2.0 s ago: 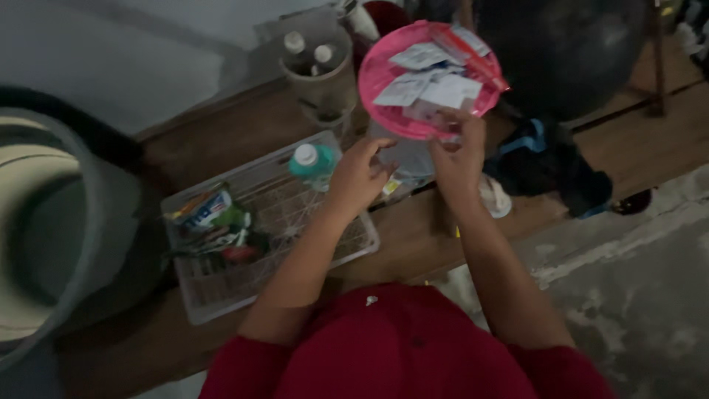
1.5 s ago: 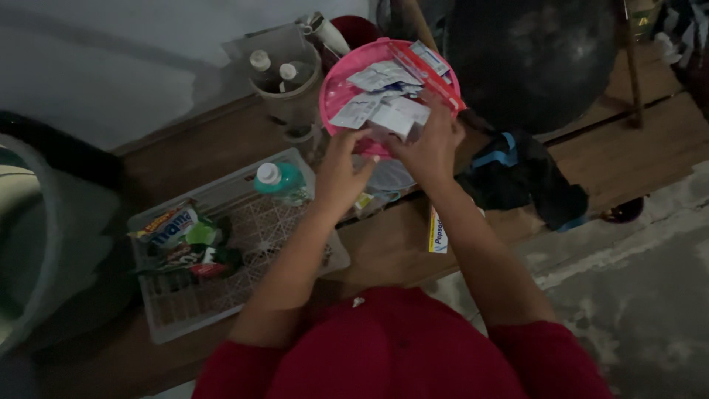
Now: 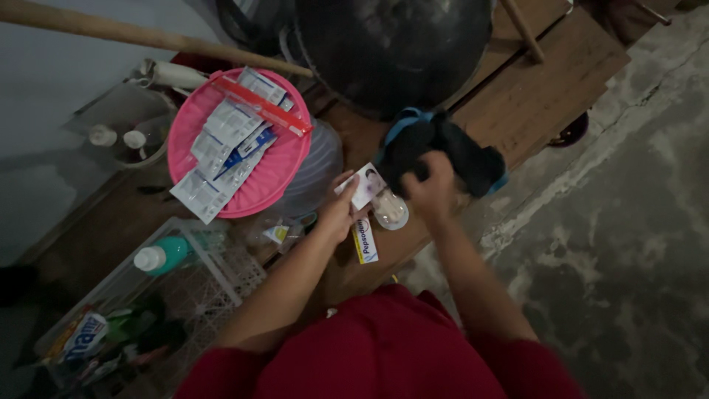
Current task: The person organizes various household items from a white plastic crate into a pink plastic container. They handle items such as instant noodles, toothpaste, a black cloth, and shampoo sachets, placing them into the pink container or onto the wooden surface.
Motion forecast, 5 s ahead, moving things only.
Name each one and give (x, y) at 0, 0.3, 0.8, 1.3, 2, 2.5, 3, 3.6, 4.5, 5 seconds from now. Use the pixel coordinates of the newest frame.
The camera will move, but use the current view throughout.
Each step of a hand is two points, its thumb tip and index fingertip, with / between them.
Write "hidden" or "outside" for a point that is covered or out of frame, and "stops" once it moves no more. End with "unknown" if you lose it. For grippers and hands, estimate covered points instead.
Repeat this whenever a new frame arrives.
white and purple soap boxes: (361, 186) (363, 196) (389, 161) (373, 163) (336, 216) (211, 298) (216, 291) (227, 266) (233, 268) (225, 269)
black cloth with blue trim: (441, 150) (426, 172) (442, 171) (430, 175) (431, 155) stops
left hand: (356, 180)/(352, 174) (359, 173)/(368, 172) (372, 155)/(386, 151) (358, 159)/(356, 152) (310, 212)/(308, 195) (198, 345)/(179, 292) (219, 313)/(202, 289) (246, 275)/(215, 259) (236, 268)/(237, 263) (218, 238)/(206, 221)
right hand: (408, 174)/(421, 160) (372, 185)/(382, 170) (425, 146)/(425, 136) (414, 139)/(424, 127) (337, 230)/(336, 169) (217, 329)/(189, 279) (221, 303)/(200, 281) (228, 295)/(211, 280) (221, 300)/(205, 284) (237, 187)/(223, 172)

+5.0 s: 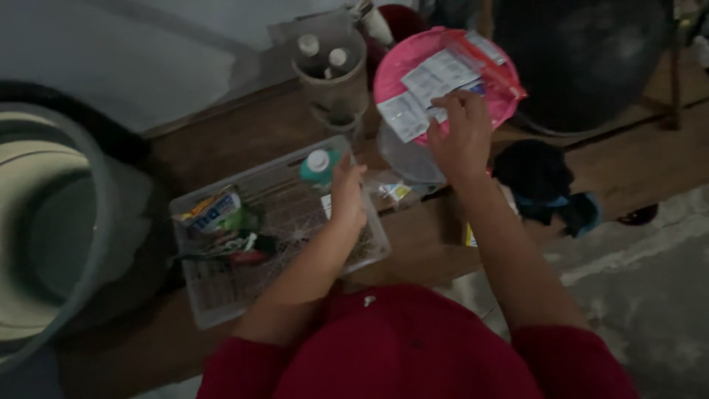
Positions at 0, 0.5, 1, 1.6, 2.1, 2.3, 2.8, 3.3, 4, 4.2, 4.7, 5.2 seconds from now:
black cloth with blue trim: (541, 183) (541, 183) (541, 183) (541, 183) (541, 183) (541, 183) (541, 183) (541, 183) (541, 183) (527, 191) (502, 195) (538, 166)
red packaged toothbrush: (485, 64) (474, 66) (374, 106) (300, 202) (341, 223) (343, 219) (342, 214) (339, 220) stops
Pepsodent toothpaste box: (471, 233) (471, 233) (471, 233) (471, 233) (471, 233) (471, 233) (471, 233) (468, 203) (473, 191) (485, 190) (497, 201) (511, 214)
left hand: (361, 167)/(347, 151) (383, 149)/(373, 134) (335, 137)/(339, 126) (295, 199)/(291, 188) (343, 211)/(342, 210) (339, 208)/(339, 205) (339, 204)/(333, 198) (414, 203)/(397, 185) (464, 174)/(471, 183) (473, 172)/(488, 189) (498, 161)/(523, 168) (522, 219)/(514, 203)
right hand: (433, 123)/(437, 104) (495, 96)/(500, 82) (416, 140)/(413, 128) (318, 206)/(314, 189) (348, 207)/(346, 184) (362, 209)/(365, 189) (384, 213)/(385, 199) (443, 229)/(465, 201) (488, 197)/(501, 180) (512, 203)/(554, 164) (488, 209)/(516, 181) (548, 156)/(563, 144)

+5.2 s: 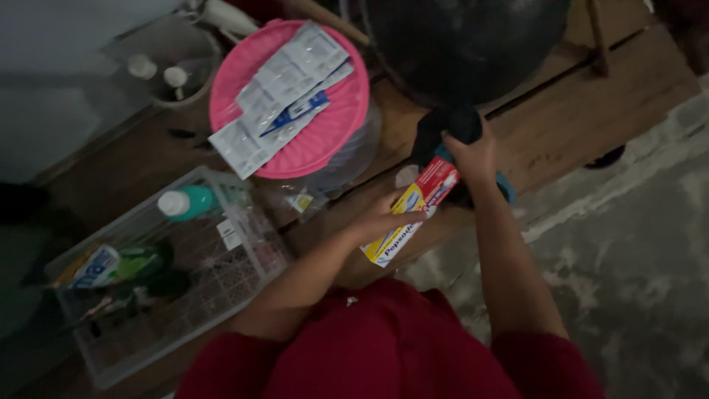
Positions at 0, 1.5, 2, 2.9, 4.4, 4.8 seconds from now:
black cloth with blue trim: (452, 139) (443, 154) stops
Pepsodent toothpaste box: (410, 211) (138, 289) (206, 267) (205, 293) stops
strip of Pantene shampoo sachets: (284, 98) (284, 98) (284, 98) (284, 98) (187, 92) (7, 90)
left hand: (422, 214)/(421, 192) (192, 283)/(183, 258) (243, 247)/(243, 236) (210, 245)/(191, 236) outside unknown
right hand: (445, 134)/(463, 115) (146, 272)/(144, 234) (203, 240)/(201, 219) (233, 213)/(234, 197) (274, 184)/(262, 156) (48, 238)/(15, 156)

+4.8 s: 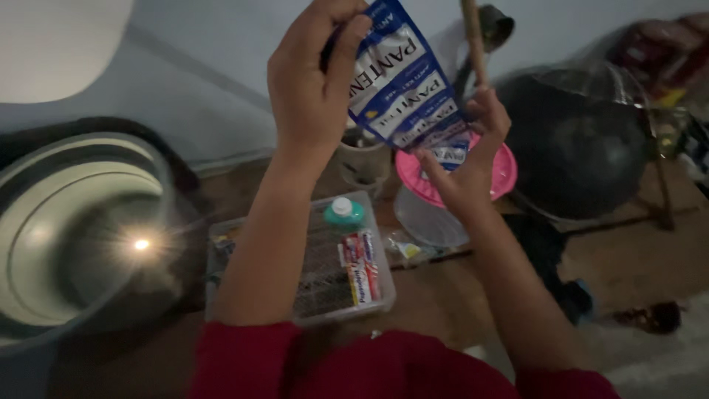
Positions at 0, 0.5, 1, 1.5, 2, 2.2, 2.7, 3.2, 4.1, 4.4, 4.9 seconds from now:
strip of Pantene shampoo sachets: (408, 89) (365, 120) (389, 196) (357, 205) (368, 201) (372, 222) (382, 232) (415, 166) (498, 121) (457, 152) (403, 161)
left hand: (361, 21)/(358, 10) (270, 77)/(254, 45) (378, 237)/(381, 204) (348, 173)/(351, 168) (346, 174)/(358, 169) (349, 160)/(367, 160) (362, 154)/(384, 153) (371, 167)/(394, 153) (402, 229)/(395, 235) (372, 174)/(382, 164) (359, 136)/(388, 141)
right hand: (424, 153)/(487, 105) (392, 120)/(396, 117) (416, 143)/(414, 140) (413, 185)/(398, 202) (445, 162)/(450, 157) (395, 207)/(378, 174) (404, 189)/(397, 175) (411, 157)/(433, 131) (495, 115)/(581, 65) (460, 147)/(501, 92) (408, 176)/(427, 126)

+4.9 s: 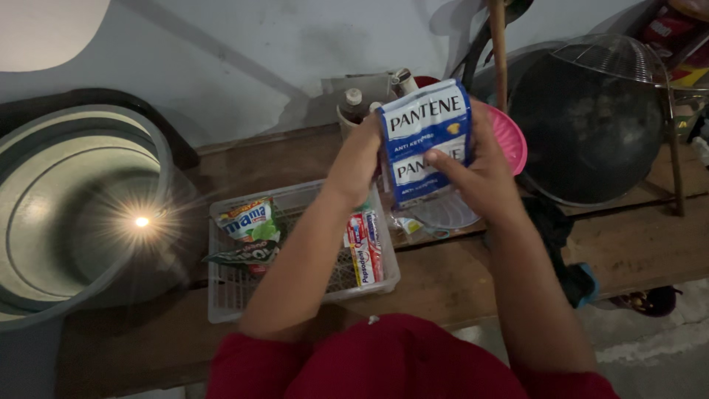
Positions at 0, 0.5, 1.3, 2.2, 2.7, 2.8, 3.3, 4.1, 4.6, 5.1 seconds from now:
strip of Pantene shampoo sachets: (427, 142) (420, 148) (305, 209) (316, 242) (316, 242) (313, 240) (319, 242) stops
round pink plastic lid: (495, 142) (495, 142) (495, 142) (495, 142) (495, 142) (495, 142) (495, 142) (549, 185) (535, 250) (527, 232)
translucent plastic container: (445, 213) (445, 213) (445, 213) (445, 213) (445, 213) (445, 213) (445, 213) (445, 213) (452, 167) (424, 204)
left hand: (379, 112)/(408, 119) (407, 171)/(400, 140) (257, 198)/(262, 197) (300, 227)/(310, 234) (297, 217)/(314, 225) (293, 216)/(311, 222) (349, 182)/(337, 163) (457, 185)/(434, 174) (461, 164)/(436, 170) (406, 211)/(400, 193)
right hand: (429, 158)/(454, 103) (419, 135)/(464, 89) (304, 190)/(311, 183) (320, 238)/(323, 218) (315, 249)/(317, 236) (310, 243)/(312, 232) (440, 177)/(425, 176) (560, 232)/(552, 227) (549, 277)/(544, 272) (536, 244)/(523, 236)

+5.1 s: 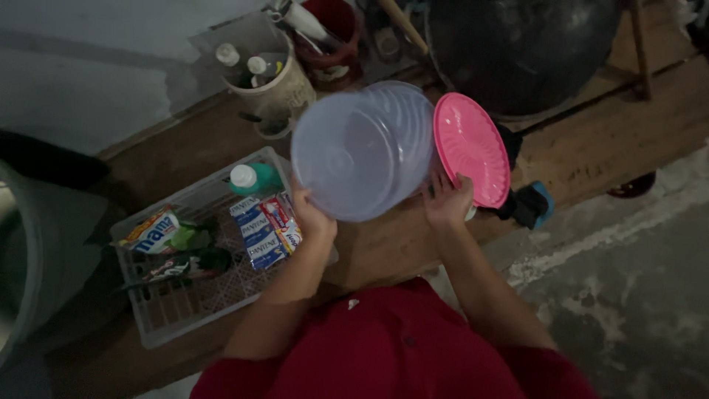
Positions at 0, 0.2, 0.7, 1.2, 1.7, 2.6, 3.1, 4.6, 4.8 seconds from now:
round pink plastic lid: (471, 151) (473, 159) (503, 159) (572, 135) (552, 133) (608, 99) (437, 137) (588, 145) (665, 130)
translucent plastic container: (363, 150) (374, 149) (402, 137) (426, 161) (409, 144) (403, 137) (378, 156) (545, 153) (609, 146)
left hand: (308, 187)/(303, 164) (326, 208)/(306, 176) (356, 213)/(319, 183) (337, 191)/(346, 174) (311, 138)/(354, 152) (338, 144)/(336, 136) (324, 136)/(341, 133) (507, 155)/(481, 133) (579, 164)/(553, 134)
right hand: (462, 174)/(452, 167) (459, 177)/(438, 160) (486, 193)/(471, 166) (534, 183)/(516, 159) (517, 186)/(500, 165) (610, 172)/(657, 163) (506, 151)/(523, 127) (698, 190)/(705, 192) outside

